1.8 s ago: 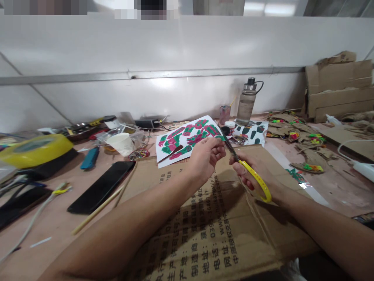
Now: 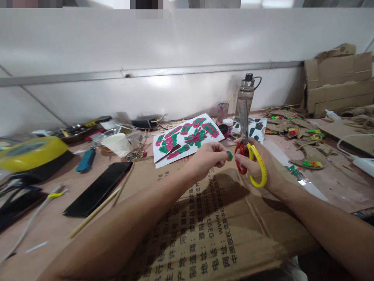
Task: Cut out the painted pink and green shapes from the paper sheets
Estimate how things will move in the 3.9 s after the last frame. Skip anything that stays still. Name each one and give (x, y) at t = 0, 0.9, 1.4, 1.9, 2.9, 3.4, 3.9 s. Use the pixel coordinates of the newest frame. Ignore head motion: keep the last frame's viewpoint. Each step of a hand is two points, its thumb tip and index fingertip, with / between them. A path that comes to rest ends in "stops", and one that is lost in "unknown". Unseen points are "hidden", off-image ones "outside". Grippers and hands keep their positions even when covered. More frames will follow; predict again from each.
scissors with red and yellow handles: (245, 148) (247, 148) (238, 160) stops
small green paper cutout: (230, 156) (231, 151) (217, 139) stops
left hand: (231, 159)/(226, 158) (233, 156)/(227, 156) (221, 141)/(213, 142) stops
right hand: (231, 154)/(234, 147) (234, 150)/(234, 149) (227, 165)/(226, 162) (226, 164)/(227, 164) stops

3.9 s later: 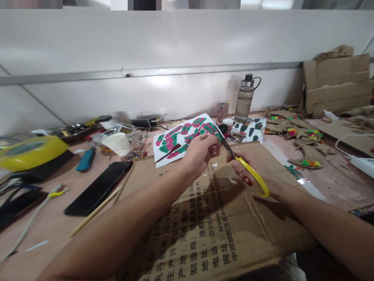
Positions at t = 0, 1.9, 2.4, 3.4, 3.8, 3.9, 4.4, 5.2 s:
scissors with red and yellow handles: (238, 160) (237, 161) (237, 161) (247, 148) (247, 150) (247, 149) (247, 151) (231, 140)
small green paper cutout: (217, 138) (218, 137) (218, 137) (233, 155) (233, 158) (233, 156) (220, 139) (221, 132)
left hand: (222, 142)/(214, 144) (223, 142)/(213, 145) (223, 141)/(215, 144) (230, 161)/(227, 156) (236, 161)/(231, 161) (237, 159)/(230, 161) (222, 138)/(214, 144) (222, 127)/(214, 133)
right hand: (225, 162)/(227, 165) (225, 163)/(227, 168) (224, 165)/(229, 168) (232, 151)/(236, 145) (233, 153)/(237, 151) (234, 153)/(237, 149) (234, 153)/(234, 154) (218, 144)/(221, 146)

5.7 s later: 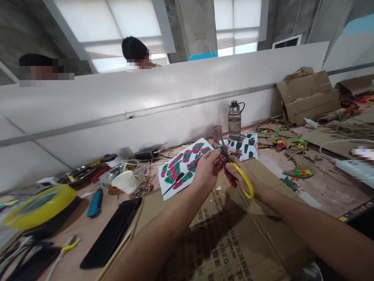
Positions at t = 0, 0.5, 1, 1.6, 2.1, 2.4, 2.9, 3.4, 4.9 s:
right hand: (222, 167)/(227, 170) (221, 170)/(221, 173) (221, 171)/(218, 171) (220, 172)/(218, 171) (221, 171)/(220, 172) (221, 170)/(219, 172) (219, 171)/(218, 170) (220, 172)/(221, 173) (219, 171)/(222, 173)

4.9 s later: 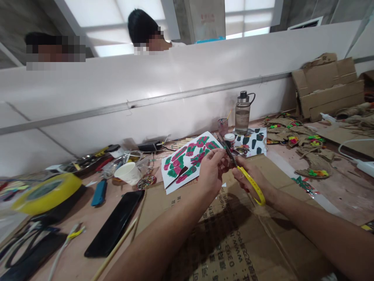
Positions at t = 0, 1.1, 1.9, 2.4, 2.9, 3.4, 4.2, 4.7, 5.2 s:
scissors with red and yellow handles: (239, 169) (239, 167) (238, 168) (238, 169) (237, 171) (234, 182) (239, 187) stops
small green paper cutout: (226, 150) (225, 148) (223, 148) (220, 148) (218, 147) (218, 149) (231, 159) (247, 149) hidden
left hand: (230, 150)/(222, 156) (228, 149)/(220, 155) (226, 147)/(218, 153) (224, 146)/(216, 152) (223, 145)/(215, 151) (222, 148)/(215, 153) (233, 158)/(225, 162) (239, 168)/(234, 171) (242, 173)/(239, 176)

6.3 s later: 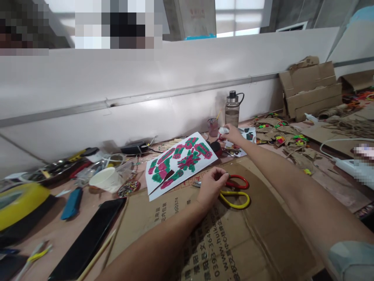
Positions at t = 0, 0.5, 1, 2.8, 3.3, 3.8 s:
small paint jar with white lid: (224, 133) (238, 131) (252, 133) (245, 146) stops
left hand: (230, 174)/(225, 177) (233, 148)/(231, 151) (240, 148)/(241, 149) (156, 171)/(149, 169) (149, 168)/(147, 171) unknown
right hand: (221, 137)/(222, 129) (235, 137)/(236, 126) (247, 140)/(248, 129) (217, 159)/(216, 153) (212, 150)/(214, 149) (217, 164)/(217, 155)

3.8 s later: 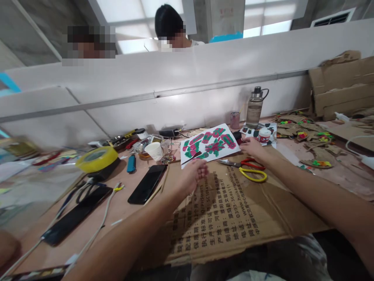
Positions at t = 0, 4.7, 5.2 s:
scissors with red and yellow handles: (245, 168) (239, 161) (239, 162)
paper sheet with pink and green shapes: (209, 145) (219, 139) (218, 140)
right hand: (237, 149)/(238, 142) (230, 158)/(241, 168) (231, 158)/(238, 166)

